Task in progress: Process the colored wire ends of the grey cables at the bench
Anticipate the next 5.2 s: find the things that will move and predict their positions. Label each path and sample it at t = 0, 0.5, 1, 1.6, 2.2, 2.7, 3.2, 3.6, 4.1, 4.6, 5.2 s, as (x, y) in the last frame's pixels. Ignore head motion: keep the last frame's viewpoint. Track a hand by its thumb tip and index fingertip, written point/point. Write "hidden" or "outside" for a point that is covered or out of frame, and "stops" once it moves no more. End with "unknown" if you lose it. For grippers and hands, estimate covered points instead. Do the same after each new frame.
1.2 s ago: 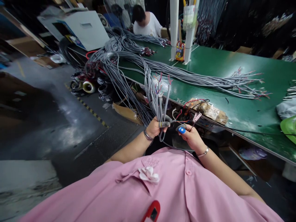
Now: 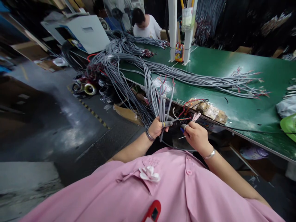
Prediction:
bunch of grey cables with colored wire ends: (163, 117) (165, 116) (162, 116) (163, 120) (164, 119) (170, 122) (174, 124) (168, 118) (179, 111) (180, 112) (181, 115)
left hand: (173, 123)/(172, 121) (174, 123)/(173, 121) (169, 123)/(169, 121) (169, 132)/(169, 130) (173, 125)/(172, 123) (177, 132)/(173, 129) (179, 135)/(177, 131) (176, 128)/(175, 125) (189, 118)/(186, 117) (189, 120)/(186, 119) (189, 125)/(186, 123)
right hand: (186, 130)/(187, 133) (183, 132)/(182, 134) (184, 124)/(182, 122) (177, 123)/(175, 122) (182, 139)/(179, 137) (184, 131)/(185, 130) (183, 129)/(184, 133) (202, 122)/(201, 128) (200, 113)/(196, 120) (202, 109)/(197, 117) (203, 112)/(196, 118)

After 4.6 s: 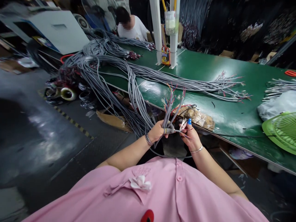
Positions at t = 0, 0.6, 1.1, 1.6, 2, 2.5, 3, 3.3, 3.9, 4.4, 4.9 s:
bunch of grey cables with colored wire ends: (166, 122) (167, 124) (162, 136) (158, 133) (160, 134) (162, 135) (159, 134) (158, 132) (160, 137) (156, 140) (154, 133)
left hand: (175, 131)/(173, 128) (175, 136)/(173, 134) (167, 151)/(166, 146) (166, 147)/(164, 142) (167, 147)/(165, 143) (168, 146)/(168, 145) (166, 144)/(166, 145) (166, 141)/(165, 140) (166, 150)/(165, 146) (162, 155)/(163, 149) (163, 145)/(164, 140)
right hand: (188, 118)/(184, 126) (190, 120)/(183, 126) (189, 127)/(185, 132) (178, 146)/(175, 143) (178, 141)/(175, 143) (177, 140)/(176, 141) (178, 141)/(179, 143) (179, 140)/(179, 142) (176, 153)/(178, 145) (171, 147)/(173, 149) (188, 133)/(184, 139)

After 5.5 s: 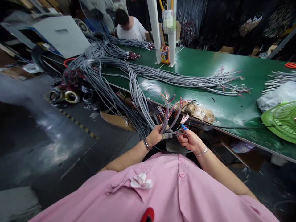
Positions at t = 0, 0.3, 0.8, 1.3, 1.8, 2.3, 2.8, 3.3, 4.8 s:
bunch of grey cables with colored wire ends: (164, 128) (164, 129) (163, 124) (171, 121) (173, 123) (161, 133) (154, 126) (162, 131) (170, 119)
left hand: (173, 138)/(171, 133) (172, 139)/(170, 135) (173, 132)/(170, 128) (178, 130)/(175, 125) (181, 131)/(178, 127) (169, 143)/(166, 139) (163, 132)/(162, 134) (169, 142)/(165, 140) (178, 126)/(173, 123)
right hand: (181, 127)/(181, 135) (179, 132)/(178, 140) (191, 119)/(185, 125) (188, 113)/(186, 120) (189, 114)/(186, 121) (191, 121)/(187, 126) (183, 131)/(182, 133) (179, 137)/(178, 135) (188, 114)/(185, 119)

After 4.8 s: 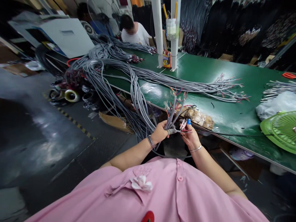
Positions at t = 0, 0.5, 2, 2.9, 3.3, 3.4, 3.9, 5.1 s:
bunch of grey cables with colored wire ends: (169, 124) (166, 127) (113, 130) (163, 142) (165, 140) (166, 139) (150, 135) (161, 144)
left hand: (177, 131)/(173, 128) (174, 138)/(172, 135) (125, 129)/(133, 134) (170, 149)/(168, 144) (170, 148)/(167, 144) (170, 147)/(168, 144) (159, 144)/(160, 142) (165, 155)/(164, 152)
right hand: (188, 119)/(184, 124) (192, 124)/(185, 131) (201, 144)/(205, 147) (183, 138)/(180, 140) (175, 147)/(175, 147) (172, 151)/(172, 153) (171, 148)/(167, 135) (181, 138)/(184, 145)

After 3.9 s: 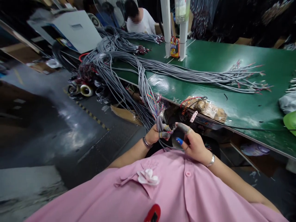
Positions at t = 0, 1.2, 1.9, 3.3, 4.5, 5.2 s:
bunch of grey cables with colored wire ends: (160, 126) (171, 135) (166, 127) (177, 115) (175, 129) (177, 134)
left hand: (169, 136)/(170, 133) (175, 146)/(174, 143) (174, 136)/(174, 133) (185, 124)/(186, 120) (179, 139)/(181, 136) (180, 144)/(180, 141)
right hand: (182, 140)/(178, 126) (191, 130)/(194, 138) (189, 140)/(187, 134) (199, 112)/(196, 120) (201, 122)/(195, 127) (182, 137)/(182, 134)

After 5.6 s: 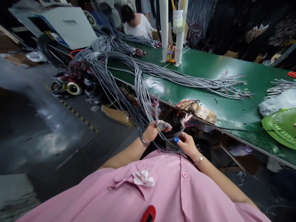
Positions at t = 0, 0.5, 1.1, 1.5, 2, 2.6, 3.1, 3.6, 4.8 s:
bunch of grey cables with colored wire ends: (159, 125) (170, 129) (151, 128) (151, 128) (151, 128) (151, 128) (149, 126) (166, 136) (162, 124)
left hand: (167, 127)/(170, 127) (175, 134)/(173, 132) (159, 133)/(161, 134) (159, 134)/(162, 136) (158, 135)/(161, 136) (157, 135)/(159, 135) (154, 133)/(158, 134) (169, 144)/(169, 140) (170, 132)/(172, 131)
right hand: (175, 140)/(175, 137) (172, 138)/(172, 138) (175, 132)/(175, 123) (173, 135)/(174, 127) (172, 140)/(174, 121) (181, 136)/(180, 139) (170, 138)/(164, 130) (176, 149)/(182, 151) (195, 122)/(193, 128)

